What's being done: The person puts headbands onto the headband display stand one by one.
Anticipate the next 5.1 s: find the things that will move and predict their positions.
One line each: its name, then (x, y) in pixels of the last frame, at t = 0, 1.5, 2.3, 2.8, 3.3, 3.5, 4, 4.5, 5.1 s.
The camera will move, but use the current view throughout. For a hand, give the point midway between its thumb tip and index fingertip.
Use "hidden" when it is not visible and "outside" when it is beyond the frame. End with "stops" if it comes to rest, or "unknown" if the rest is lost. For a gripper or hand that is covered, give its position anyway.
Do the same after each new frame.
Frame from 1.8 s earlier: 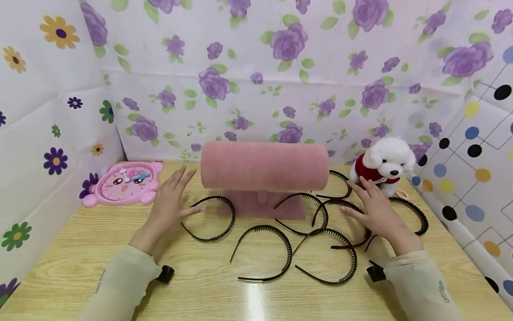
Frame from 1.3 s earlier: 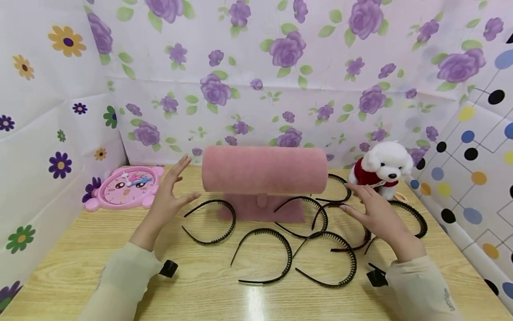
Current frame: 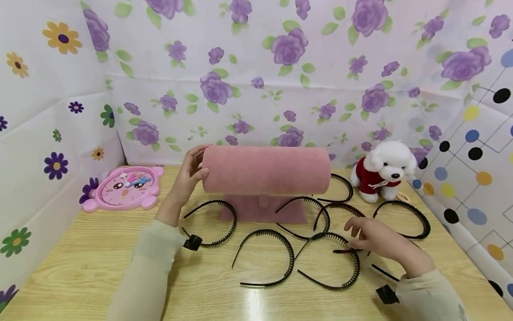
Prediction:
black toothed headband: (349, 244) (357, 239) (373, 204) (368, 171) (349, 159) (343, 157) (335, 157) (326, 160) (321, 162)
right hand: (340, 236) (345, 235) (359, 201) (355, 171) (335, 157) (329, 155) (321, 153) (314, 154) (310, 155)

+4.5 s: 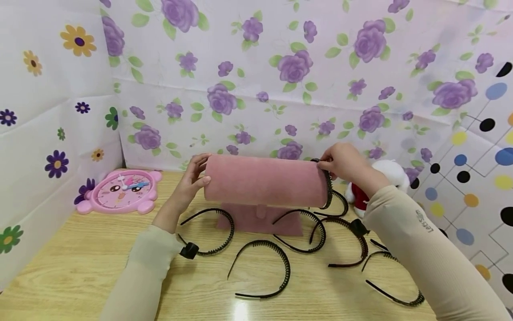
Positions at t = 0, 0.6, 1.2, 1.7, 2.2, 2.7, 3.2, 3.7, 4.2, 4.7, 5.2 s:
black toothed headband: (326, 173) (321, 174) (316, 174) (317, 177) (317, 178) (311, 178) (306, 178) (297, 177) (287, 177) (279, 177) (270, 175)
right hand: (314, 166) (311, 167) (312, 164) (309, 178) (309, 180) (302, 177) (298, 175) (288, 174) (280, 172) (271, 172) (262, 170)

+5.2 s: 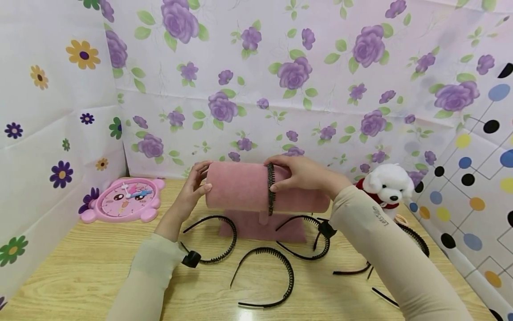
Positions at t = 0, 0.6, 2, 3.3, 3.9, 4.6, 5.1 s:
black toothed headband: (272, 181) (259, 181) (233, 181) (221, 178) stops
right hand: (263, 176) (252, 173) (227, 172) (217, 168) (236, 167) (282, 211) (284, 240)

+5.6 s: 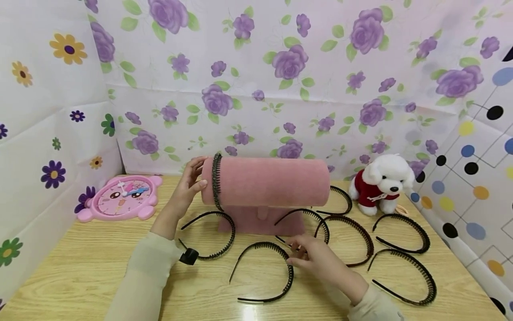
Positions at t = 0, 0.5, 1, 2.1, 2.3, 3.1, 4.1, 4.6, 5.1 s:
black toothed headband: (285, 253) (286, 254) (288, 257) (297, 248) (301, 246) (333, 228) (357, 188) (348, 172) (335, 169)
right hand: (283, 251) (283, 255) (282, 257) (291, 248) (295, 245) (324, 228) (350, 193) (340, 175) (328, 171)

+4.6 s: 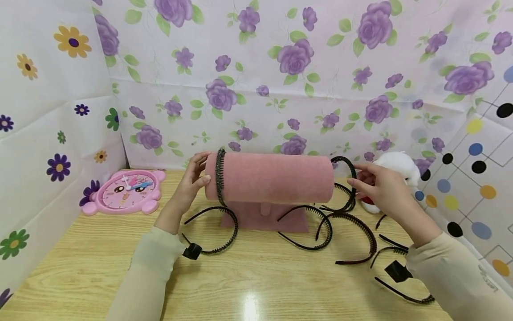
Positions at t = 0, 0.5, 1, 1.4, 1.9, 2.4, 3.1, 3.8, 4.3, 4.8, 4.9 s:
black toothed headband: (353, 169) (340, 167) (329, 168) (329, 169) (330, 171) (328, 171) (314, 171) (301, 173) (293, 173) (284, 172) (282, 172)
right hand: (344, 173) (332, 168) (324, 170) (323, 170) (321, 171) (317, 174) (305, 174) (292, 171) (285, 169) (276, 168) (274, 167)

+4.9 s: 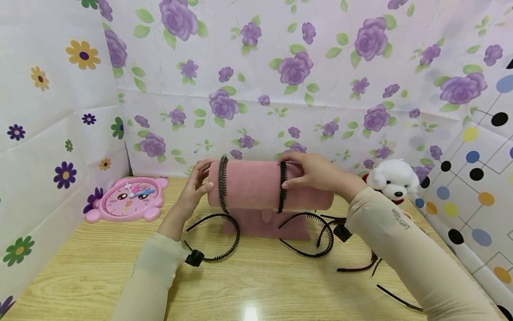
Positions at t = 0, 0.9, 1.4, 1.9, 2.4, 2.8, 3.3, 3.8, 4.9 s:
black toothed headband: (284, 178) (265, 179) (255, 178) (249, 178) (242, 179) (237, 179) (232, 179) stops
right hand: (275, 173) (258, 171) (249, 171) (242, 171) (235, 171) (231, 170) (226, 171) (225, 170) (271, 174)

